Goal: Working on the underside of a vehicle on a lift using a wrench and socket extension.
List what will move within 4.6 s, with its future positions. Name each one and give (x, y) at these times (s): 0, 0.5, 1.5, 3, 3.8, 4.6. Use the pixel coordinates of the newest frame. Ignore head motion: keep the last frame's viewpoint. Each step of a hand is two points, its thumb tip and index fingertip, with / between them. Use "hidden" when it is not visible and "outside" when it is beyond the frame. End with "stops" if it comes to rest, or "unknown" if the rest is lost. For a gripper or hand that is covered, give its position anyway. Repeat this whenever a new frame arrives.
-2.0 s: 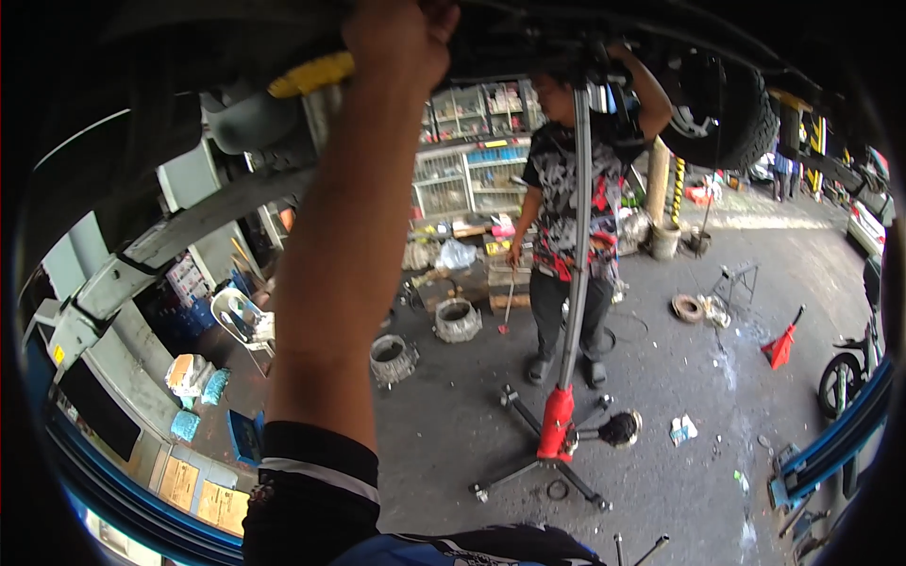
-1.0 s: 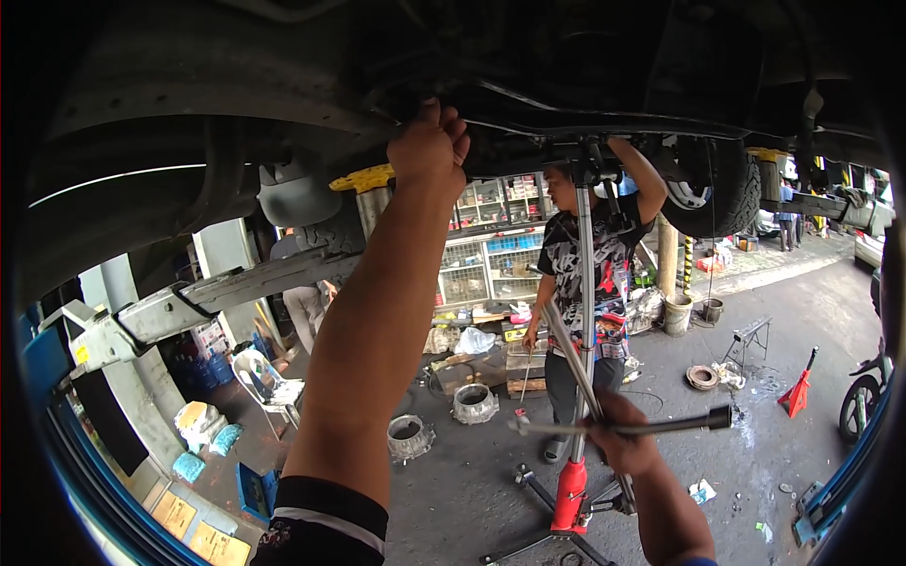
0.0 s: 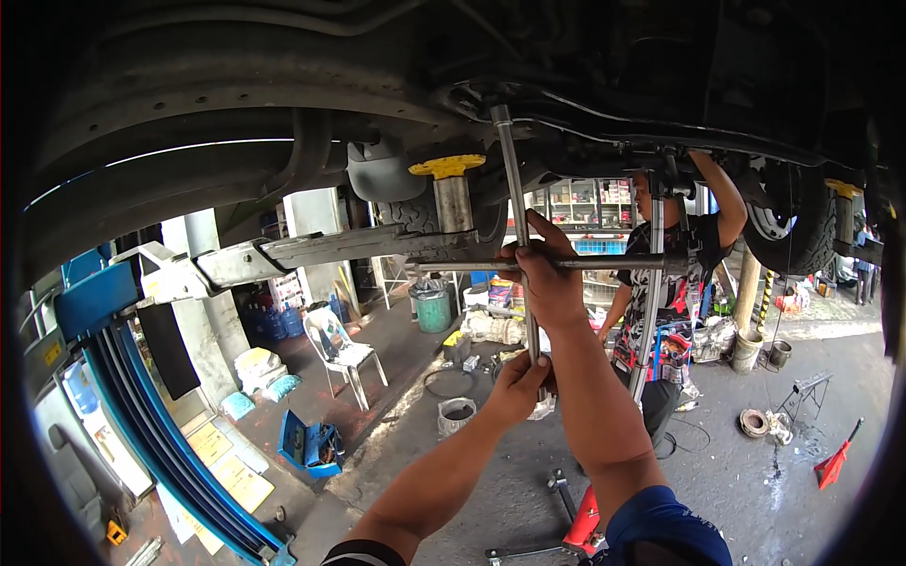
left hand: (541, 356)/(552, 364) (544, 344)/(545, 356) (550, 327)/(545, 339) (563, 333)/(557, 328) (561, 330)/(557, 317) (570, 333)/(564, 341)
right hand: (521, 249)/(527, 214) (544, 224)/(512, 214) (539, 280)/(556, 247) (474, 311)/(464, 232) (523, 305)/(540, 277) (650, 279)/(660, 227)

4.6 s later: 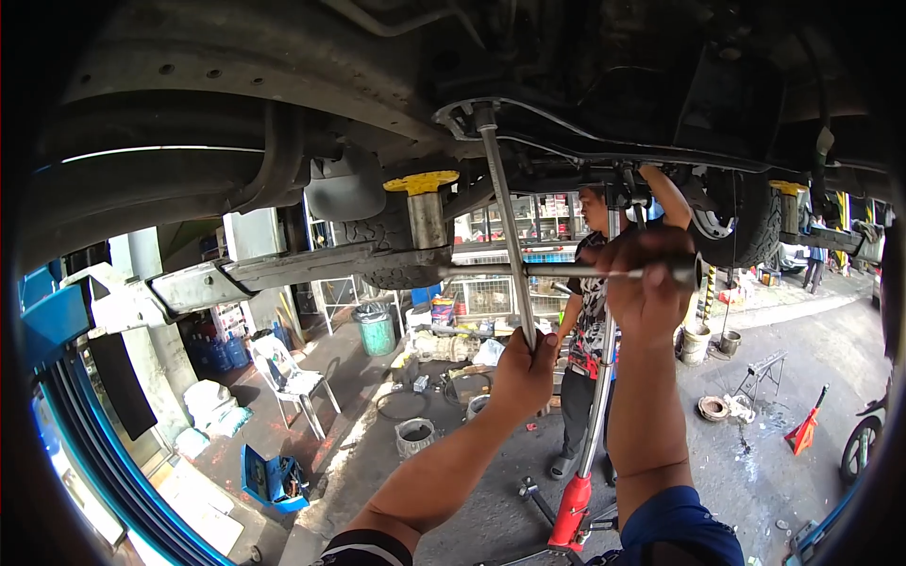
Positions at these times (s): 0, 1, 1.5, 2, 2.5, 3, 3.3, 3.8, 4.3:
metal cross socket wrench: (518, 270) (485, 251) (515, 269) (500, 274) (483, 287) (487, 290) (497, 278) (496, 270) (514, 273)
left hand: (550, 338)/(544, 346) (528, 333)/(516, 325) (545, 326)/(537, 332) (531, 327)/(525, 334) (513, 339)/(510, 346) (521, 342)/(519, 356) (530, 332)/(526, 347) (522, 342)/(521, 331) (540, 327)/(531, 335)
right hand: (643, 277)/(645, 233) (487, 338)/(486, 307) (650, 235)/(647, 231) (583, 252)/(593, 251) (535, 256)/(557, 264) (568, 276)/(592, 266) (543, 279)/(549, 249) (414, 328)/(411, 280) (590, 242)/(581, 212)

